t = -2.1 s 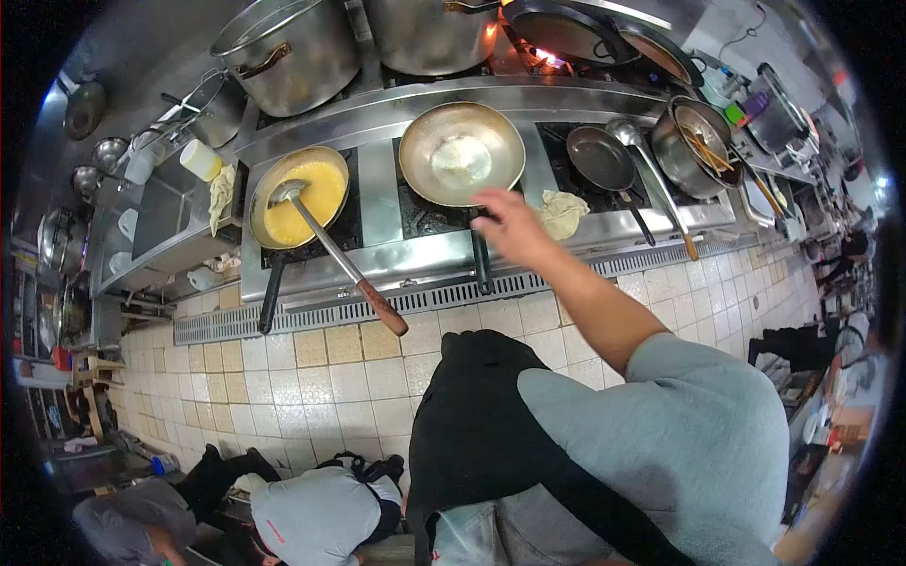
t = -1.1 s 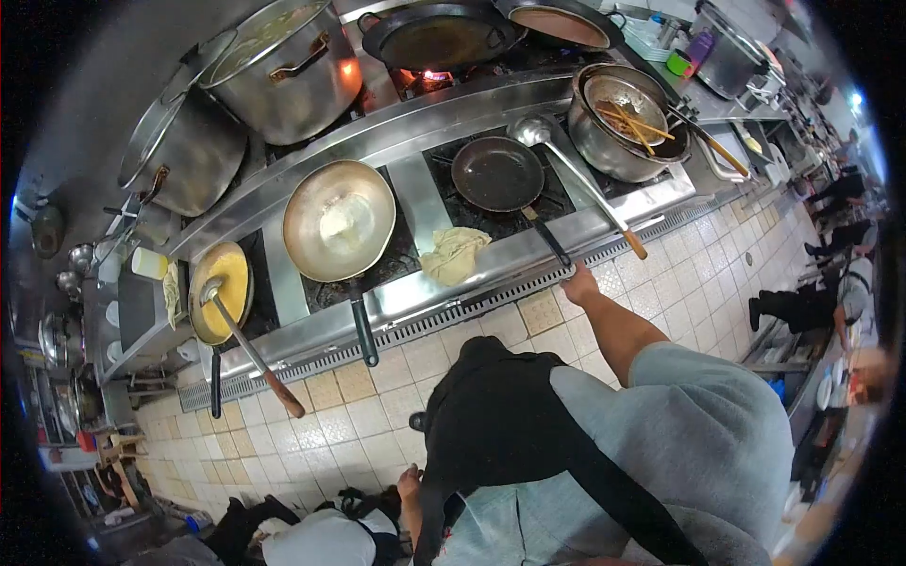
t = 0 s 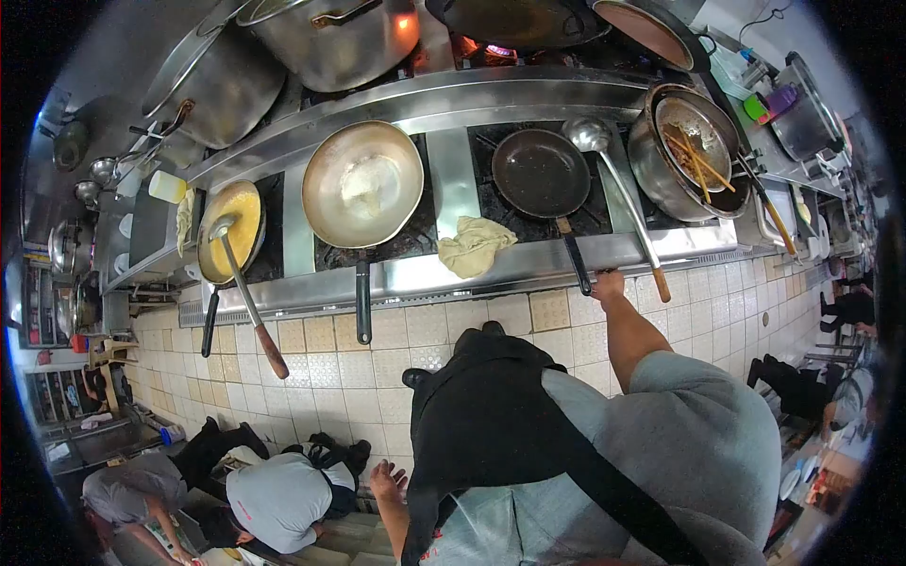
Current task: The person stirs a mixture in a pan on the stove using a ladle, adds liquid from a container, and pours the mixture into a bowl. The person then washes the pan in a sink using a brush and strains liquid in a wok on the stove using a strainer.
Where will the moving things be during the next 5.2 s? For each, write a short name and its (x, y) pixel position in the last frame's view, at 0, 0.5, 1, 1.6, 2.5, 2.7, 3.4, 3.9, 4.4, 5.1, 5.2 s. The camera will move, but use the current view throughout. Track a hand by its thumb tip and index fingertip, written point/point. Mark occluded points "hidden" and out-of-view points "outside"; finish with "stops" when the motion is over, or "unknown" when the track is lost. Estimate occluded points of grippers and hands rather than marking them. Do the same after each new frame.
metal ladle with reddish-brown wooden handle: (242, 287) (242, 287) (242, 287) (242, 287) (236, 271) (230, 284) (246, 276) (250, 276) (277, 265) (229, 261) (234, 277)
left hand: (382, 461)/(385, 460) (386, 463)/(388, 463) (380, 462)/(382, 461) (376, 479)/(379, 478) (329, 461)/(335, 460) (302, 442)/(308, 441) (262, 439)/(269, 438) (271, 431)/(275, 433) (206, 371)/(211, 372) (166, 240)/(164, 224) (173, 227)/(172, 210)
right hand: (591, 271)/(592, 263) (596, 272)/(594, 266) (554, 302)/(554, 304) (262, 342)/(262, 301) (245, 286)/(248, 283) (235, 290)/(236, 295) (234, 314)/(240, 300) (224, 337)/(230, 314) (246, 335)/(244, 305) (169, 290)/(167, 272) (162, 293)/(160, 275)

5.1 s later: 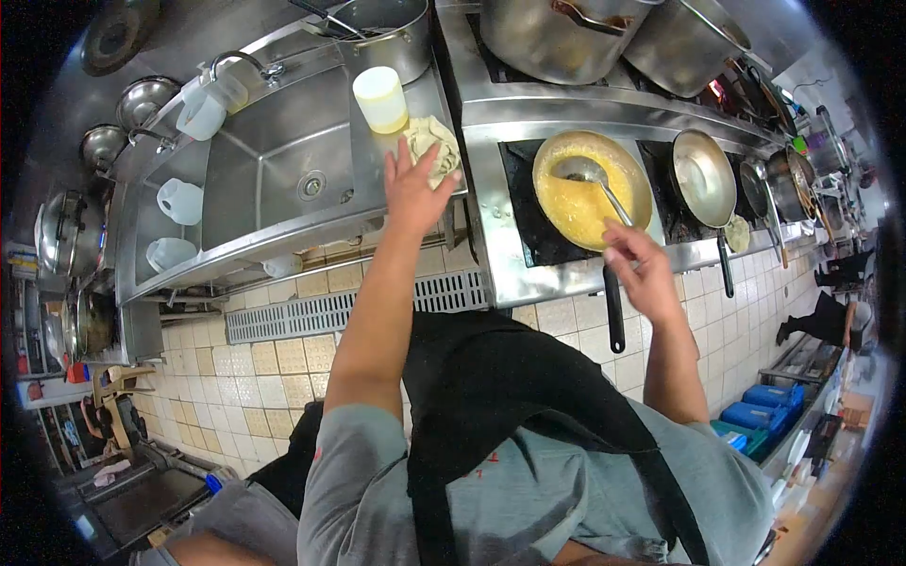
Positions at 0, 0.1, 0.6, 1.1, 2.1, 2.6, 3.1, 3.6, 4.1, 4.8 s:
metal ladle with reddish-brown wooden handle: (628, 224) (640, 243) stops
pale yellow cloth: (433, 144) (435, 137) (335, 191) (488, 149) (385, 195) (291, 218) (380, 105) stops
white plastic container: (382, 103) (382, 103) (382, 103) (382, 103) (382, 103) (382, 103) (387, 102) (387, 117) (372, 130) (367, 132)
round white lid: (375, 83) (375, 83) (375, 83) (375, 83) (375, 83) (375, 83) (388, 89) (389, 96) (370, 100) (363, 104)
left hand: (456, 177)/(437, 148) (464, 159)/(448, 131) (336, 195)/(341, 172) (491, 175)/(500, 161) (368, 221)/(384, 199) (270, 212)/(272, 193) (375, 117)/(383, 91) (407, 151)/(410, 111) (402, 167)/(410, 131) (398, 168)/(408, 134)
right hand: (616, 254)/(615, 223) (591, 259)/(589, 228) (544, 341)/(555, 322) (528, 373)/(543, 354) (551, 357)/(557, 336) (537, 363)/(547, 344) (451, 259)/(470, 240) (374, 113)/(425, 90) (369, 118)/(383, 113) (362, 120)/(375, 105)

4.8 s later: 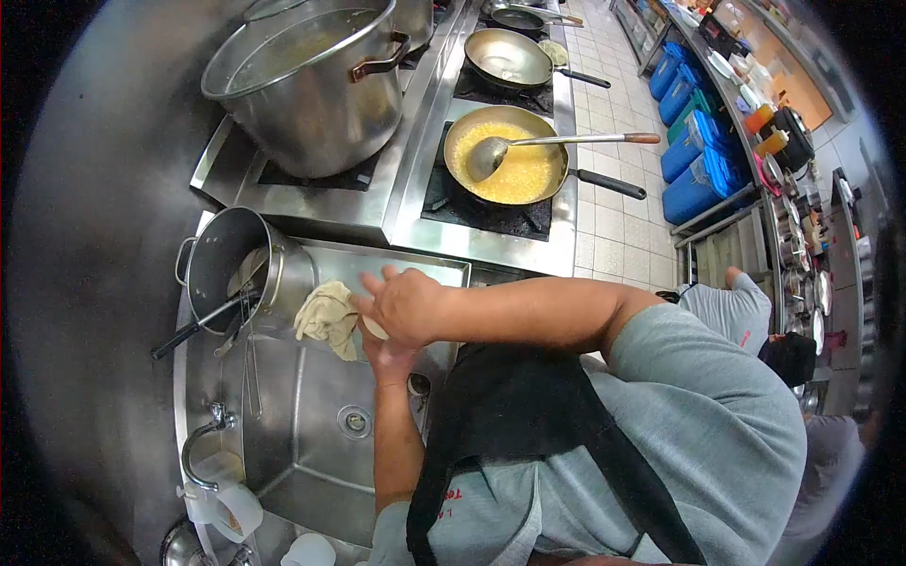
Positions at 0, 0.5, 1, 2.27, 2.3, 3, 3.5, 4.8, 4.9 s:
metal ladle with reddish-brown wooden handle: (569, 139) (569, 139) (569, 139) (565, 157) (567, 156) (624, 191) (628, 190) (636, 196) (635, 194)
white plastic container: (379, 337) (382, 339) (383, 332) (460, 307) (464, 297) (532, 123) (541, 116) (548, 110) (547, 101)
round white lid: (375, 324) (377, 328) (407, 290) (449, 284) stops
left hand: (423, 321)/(392, 297) (425, 320)/(397, 295) (415, 343)/(364, 318) (463, 320)/(401, 329) (467, 311)/(404, 317) (499, 156)/(496, 106) (502, 150)/(510, 98) (527, 144)/(504, 97) (535, 134)/(495, 94)
right hand: (377, 335)/(364, 315) (390, 331)/(378, 310) (419, 316)/(388, 276) (629, 175)/(624, 167) (631, 178)/(626, 170) (682, 213)/(657, 205) stops

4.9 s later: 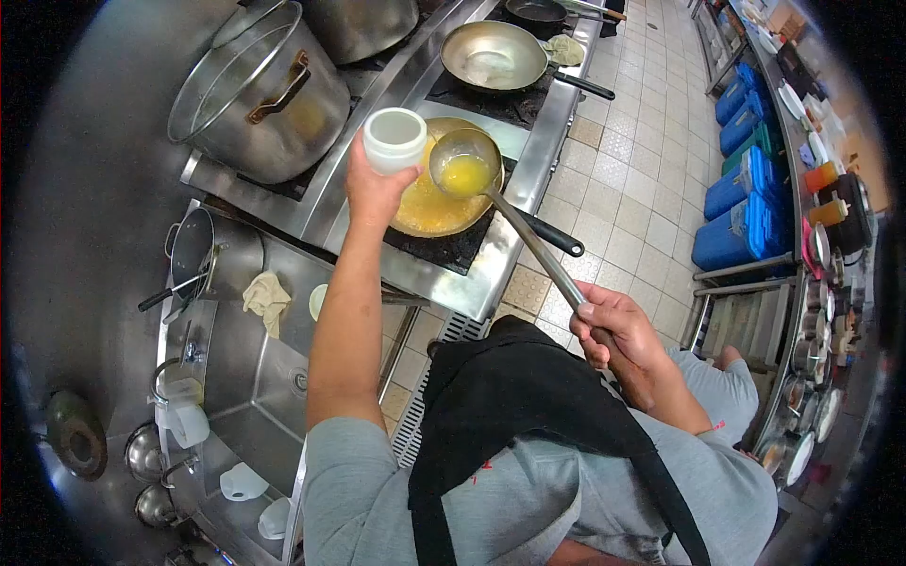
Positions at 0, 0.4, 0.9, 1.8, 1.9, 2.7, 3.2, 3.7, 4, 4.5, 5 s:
metal ladle with reddish-brown wooden handle: (542, 255) (509, 245) (406, 214) (313, 277) (313, 270) (345, 273) (376, 239) (404, 241) (396, 228) (472, 257) (552, 196)
white plastic container: (395, 143) (286, 229) (272, 309) (279, 303) stops
round white lid: (319, 301) (319, 301) (319, 301) (319, 301) (319, 301) (319, 322) (255, 314) (258, 301) stops
left hand: (417, 170)/(371, 127) (312, 232)/(266, 223) (291, 308)/(261, 309) (343, 314)/(337, 280) (344, 315)/(344, 283) (341, 329)/(315, 301) (276, 316)/(253, 304) (283, 304)/(257, 279) (281, 294)/(256, 267) (282, 292)/(237, 272) (518, 276)/(506, 263)
right hand: (586, 305)/(562, 285) (561, 293)/(542, 274) (519, 231)/(504, 221) (448, 283)/(442, 265) (448, 271)/(444, 249) (474, 304)/(478, 271) (489, 313)/(503, 259) (504, 325)/(515, 276) (497, 321)/(507, 272) (533, 322)/(538, 278) (587, 262)/(580, 218)

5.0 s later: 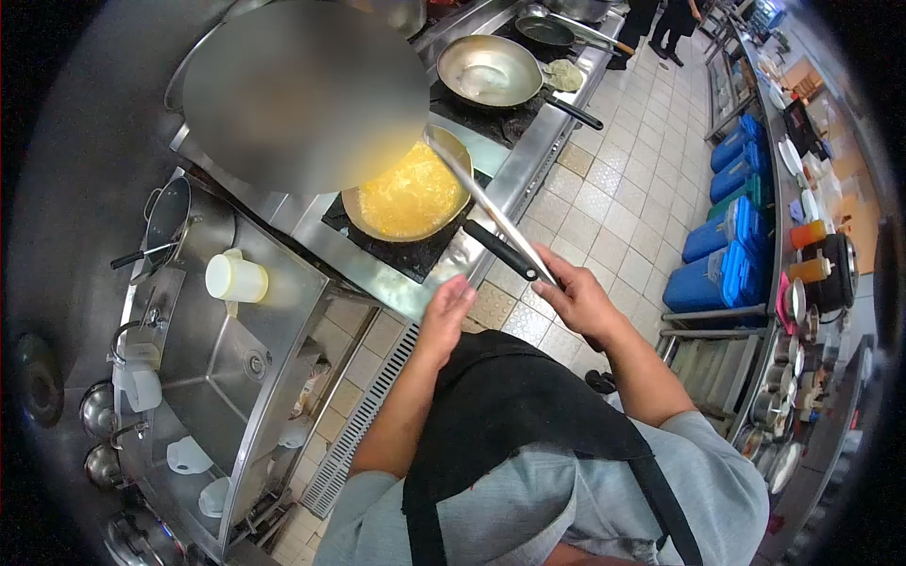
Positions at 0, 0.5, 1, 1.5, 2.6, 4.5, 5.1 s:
metal ladle with reddish-brown wooden handle: (495, 215) (515, 199) (554, 155) (540, 151) (529, 127) (552, 134) (526, 120)
left hand: (469, 291)/(461, 277) (493, 249)/(501, 254) (503, 230)/(505, 239) (502, 235)/(500, 242) (514, 230)/(512, 236) (467, 286)/(475, 284) (543, 300)/(532, 300)
right hand: (538, 287)/(537, 242) (568, 259)/(552, 225) (611, 203)/(584, 174) (613, 210)/(584, 177) (608, 173)/(576, 144) (617, 172)/(593, 148) (589, 147)/(563, 126)

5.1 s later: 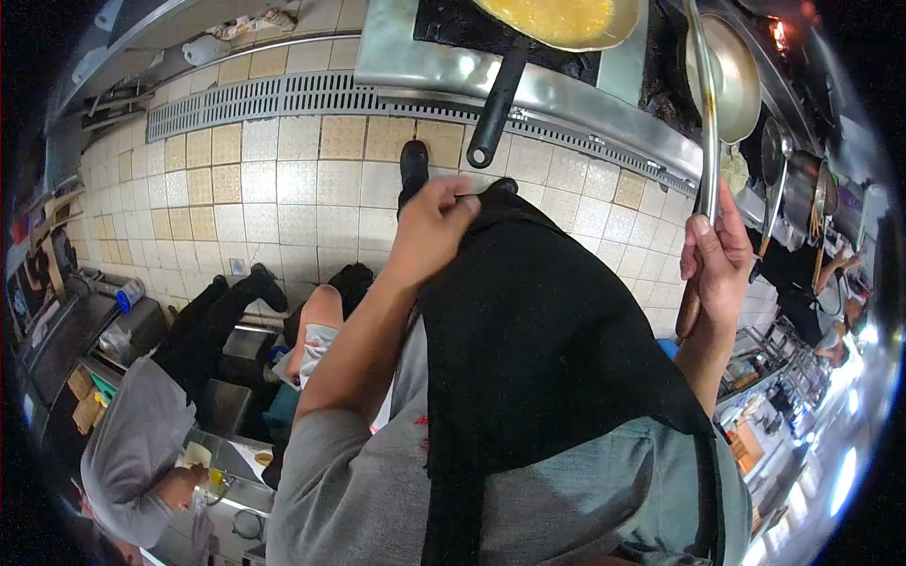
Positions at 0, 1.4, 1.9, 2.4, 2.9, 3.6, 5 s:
metal ladle with reddish-brown wooden handle: (709, 120) (699, 118) (712, 140) (691, 124) (628, 64) (644, 97) (671, 192)
metal frying pan with yellow mixture: (552, 11) (552, 11) (552, 11) outside outside outside (582, 5)
left hand: (464, 201)/(460, 185) (376, 221)/(371, 215) (452, 108)/(470, 115) (546, 106)/(530, 113) (538, 113)/(524, 114) (536, 110)/(521, 117) (524, 143)/(509, 136)
right hand: (698, 218)/(712, 176) (691, 213)/(705, 166) (691, 238)/(709, 193) (675, 223)/(692, 178) (635, 130)/(645, 96) (628, 167)/(647, 136) (644, 268)/(651, 219)

